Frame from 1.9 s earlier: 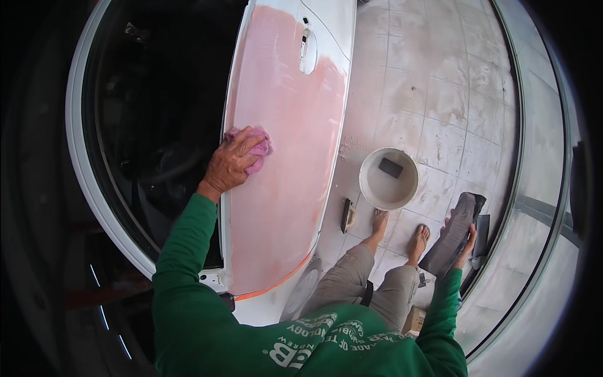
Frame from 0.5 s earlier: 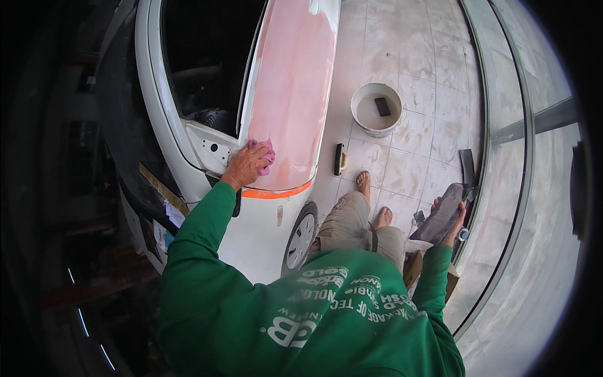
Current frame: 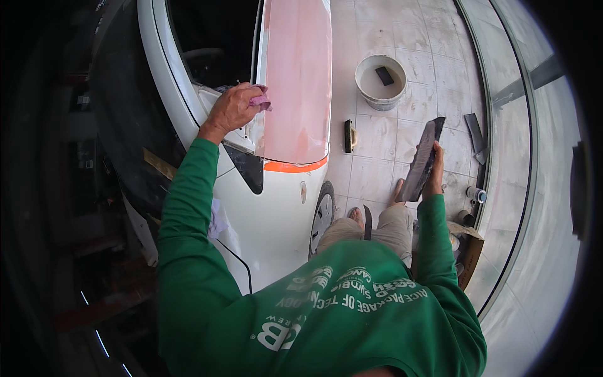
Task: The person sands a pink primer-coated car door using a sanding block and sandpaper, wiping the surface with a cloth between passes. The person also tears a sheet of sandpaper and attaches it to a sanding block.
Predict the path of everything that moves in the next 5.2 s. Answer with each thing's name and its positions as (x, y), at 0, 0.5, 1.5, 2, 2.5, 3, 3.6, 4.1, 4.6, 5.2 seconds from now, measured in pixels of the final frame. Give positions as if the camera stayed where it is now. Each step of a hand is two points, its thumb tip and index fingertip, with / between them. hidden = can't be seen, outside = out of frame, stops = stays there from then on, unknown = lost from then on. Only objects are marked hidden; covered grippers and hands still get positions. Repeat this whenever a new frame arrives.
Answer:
pink cloth: (259, 99) (229, 45) (223, 59) (216, 54) (215, 47) (213, 49) (222, 58) (216, 54) stops
long black sanding block: hidden (295, 110) (294, 103) (292, 117) (291, 108) (288, 106) (285, 122) (283, 107) (281, 94) (280, 83)
sandpaper sheet with yellow backing: (421, 160) (292, 121) (292, 109) (289, 124) (287, 117) (285, 115) (282, 129) (280, 115) (278, 102) (279, 90)
left hand: (258, 106)/(260, 98) (229, 53)/(233, 41) (215, 66)/(224, 50) (207, 64)/(219, 49) (216, 56)/(219, 49) (213, 52)/(211, 54) (223, 59)/(228, 60) (209, 59)/(220, 50) (205, 64)/(219, 52) (210, 67)/(221, 53)
right hand: (433, 141)/(419, 142) (285, 106)/(300, 94) (285, 99)/(295, 83) (285, 116)/(293, 98) (281, 110)/(288, 92) (285, 101)/(289, 85) (283, 119)/(291, 101) (276, 104)/(281, 87) (276, 89)/(281, 73) (274, 78)/(279, 62)

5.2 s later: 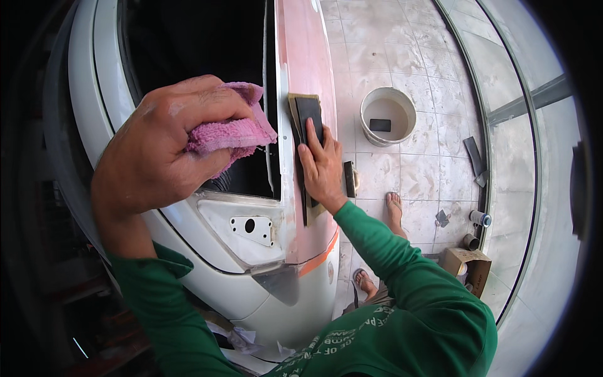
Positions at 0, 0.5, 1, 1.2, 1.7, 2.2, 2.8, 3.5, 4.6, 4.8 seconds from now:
pink cloth: (234, 127) (246, 121) (253, 129) (245, 137) (245, 139) (258, 136) (260, 157) (238, 135) (237, 106) (252, 108)
long black sanding block: (311, 146) (318, 66) (332, 44) (317, 157) (315, 68) (327, 32) (320, 45) (314, 133) (348, 90) hidden
sandpaper sheet with yellow backing: (309, 157) (316, 80) (329, 55) (312, 165) (313, 78) (325, 41) (318, 52) (311, 144) (343, 90) (419, 128)
left hand: (227, 156)/(249, 123) (237, 153)/(261, 115) (245, 157)/(269, 120) (232, 164)/(254, 130) (239, 167)/(260, 128) (255, 165)/(274, 124) (256, 184)/(277, 145) (228, 170)/(250, 128) (223, 139)/(243, 97) (259, 143)/(261, 105)
right hand: (302, 138)/(308, 113) (312, 60)/(315, 49) (316, 43)/(320, 29) (302, 152)/(313, 123) (307, 57)/(315, 40) (313, 24)/(315, 10) (306, 34)/(311, 20) (305, 128)/(311, 104) (351, 70)/(348, 62) (433, 109)/(420, 108)

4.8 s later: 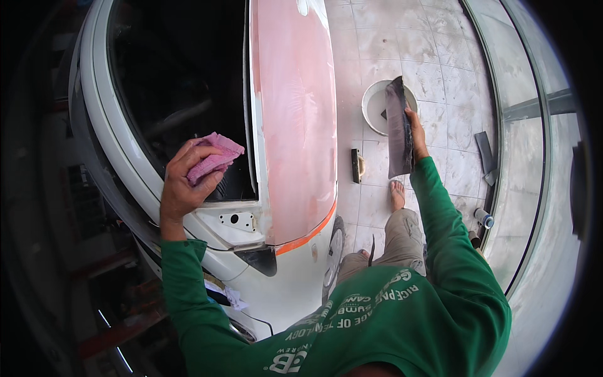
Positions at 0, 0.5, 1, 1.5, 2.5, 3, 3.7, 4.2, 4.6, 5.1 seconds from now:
pink cloth: (215, 156) (276, 112) (282, 135) (321, 99) (398, 36) hidden hidden outside outside outside
long black sanding block: hidden hidden hidden hidden hidden hidden hidden outside outside (341, 14)
sandpaper sheet with yellow backing: (399, 128) (493, 234) (496, 212) (506, 200) outside outside outside outside outside outside
left hand: (222, 178)/(220, 154) (277, 107)/(274, 105) (278, 134)/(278, 129) (324, 237)/(322, 235) (385, 28)/(389, 30) outside outside outside outside (346, 10)/(333, 27)
right hand: (410, 110)/(403, 106) (506, 228)/(503, 223) (511, 204)/(501, 199) (526, 196)/(515, 187) outside outside outside outside outside outside/(314, 12)

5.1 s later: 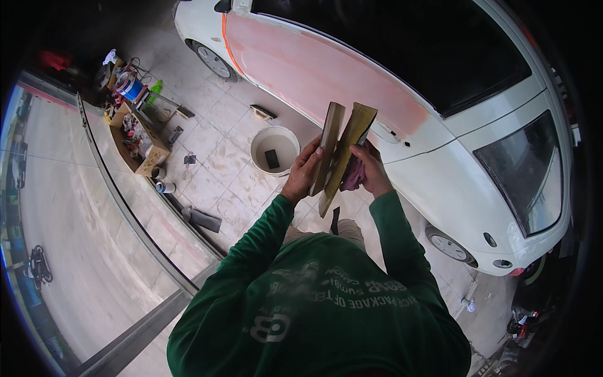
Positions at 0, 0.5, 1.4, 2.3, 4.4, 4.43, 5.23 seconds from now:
pink cloth: (354, 173) (347, 142) (293, 157) (277, 161) (557, 143) (555, 142) (539, 125)
long black sanding block: (327, 149) (333, 125) hidden hidden (293, 78) (298, 80) (367, 117)
sandpaper sheet with yellow backing: (347, 158) (336, 131) (258, 205) (245, 167) (297, 79) (302, 80) (369, 115)
left hand: (321, 149)/(325, 137) (335, 131)/(324, 118) (251, 199)/(258, 203) (232, 173)/(247, 159) (304, 67)/(285, 70) (309, 69)/(290, 72) (372, 106)/(348, 100)
right hand: (353, 146)/(348, 135) (333, 118)/(327, 106) (295, 161)/(288, 152) (276, 172)/(268, 159) (550, 138)/(553, 126) (550, 140)/(553, 126) (538, 120)/(536, 99)

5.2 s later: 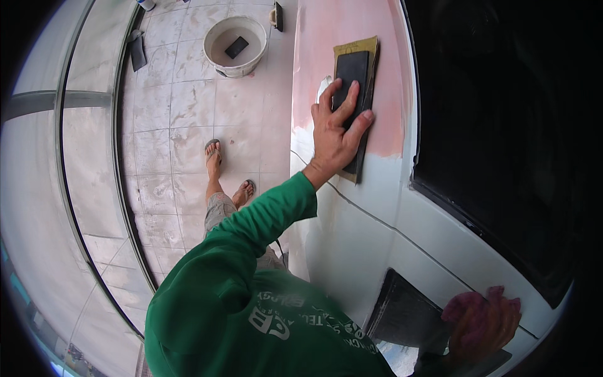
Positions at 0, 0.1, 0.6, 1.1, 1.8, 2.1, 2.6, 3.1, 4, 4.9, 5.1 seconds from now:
pink cloth: (476, 311) (479, 310) (478, 306) (475, 303) (494, 318) (492, 317) (491, 313) (493, 317) (431, 74) outside outside
long black sanding block: (351, 108) (341, 35) (338, 49) (339, 56) (350, 42) (357, 48) (355, 53) (361, 81) (349, 49) outside outside
sandpaper sheet with yellow backing: (354, 109) (343, 41) (340, 53) (341, 59) (352, 47) (358, 53) (357, 58) (364, 84) (351, 49) outside outside
left hand: (368, 107)/(356, 77) (356, 40)/(343, 21) (353, 52)/(341, 29) (355, 55)/(341, 37) (369, 47)/(357, 29) (375, 52)/(362, 31) (370, 54)/(357, 33) (380, 79)/(368, 54) (367, 60)/(349, 31) outside outside
right hand: (479, 307)/(498, 295) (484, 303)/(502, 293) (485, 298)/(501, 288) (483, 296)/(500, 285) (489, 320)/(509, 310) (489, 316)/(507, 305) (491, 314)/(510, 299) (494, 309)/(506, 299) (441, 66)/(449, 56) outside outside

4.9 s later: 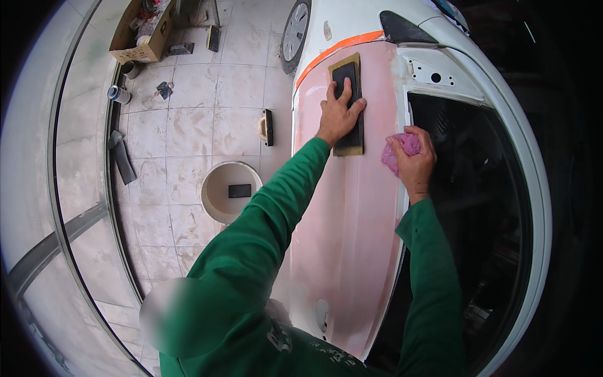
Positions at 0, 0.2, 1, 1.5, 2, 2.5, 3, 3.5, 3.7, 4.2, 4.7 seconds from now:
pink cloth: (399, 151) (397, 155) (399, 160) (398, 163) (398, 153) (352, 172) (394, 143) (395, 139) (396, 144) (393, 142) (398, 141)
long black sanding block: (347, 104) (352, 166) (353, 201) (353, 176) (353, 169) (354, 163) (354, 157) (353, 95) (372, 97) (359, 124) (329, 99)
sandpaper sheet with yellow backing: (347, 105) (354, 165) (355, 199) (354, 174) (317, 162) (310, 198) (356, 169) (356, 104) (372, 107) (361, 135) (329, 110)
left hand: (365, 120)/(350, 95) (367, 177)/(356, 148) (366, 204)/(356, 174) (368, 175)/(357, 144) (303, 152)/(329, 159) (303, 182)/(329, 166) (370, 159)/(355, 133) (370, 83)/(354, 68) (381, 86)/(369, 68) (372, 123)/(358, 102) (339, 86)/(322, 77)
right hand: (394, 141)/(408, 134) (391, 146)/(405, 138) (396, 147)/(405, 143) (396, 150)/(405, 146) (395, 138)/(402, 121) (344, 162)/(343, 129) (389, 133)/(393, 127) (385, 123)/(396, 129) (392, 121)/(398, 128) (393, 119)/(399, 126) (396, 113)/(401, 117)

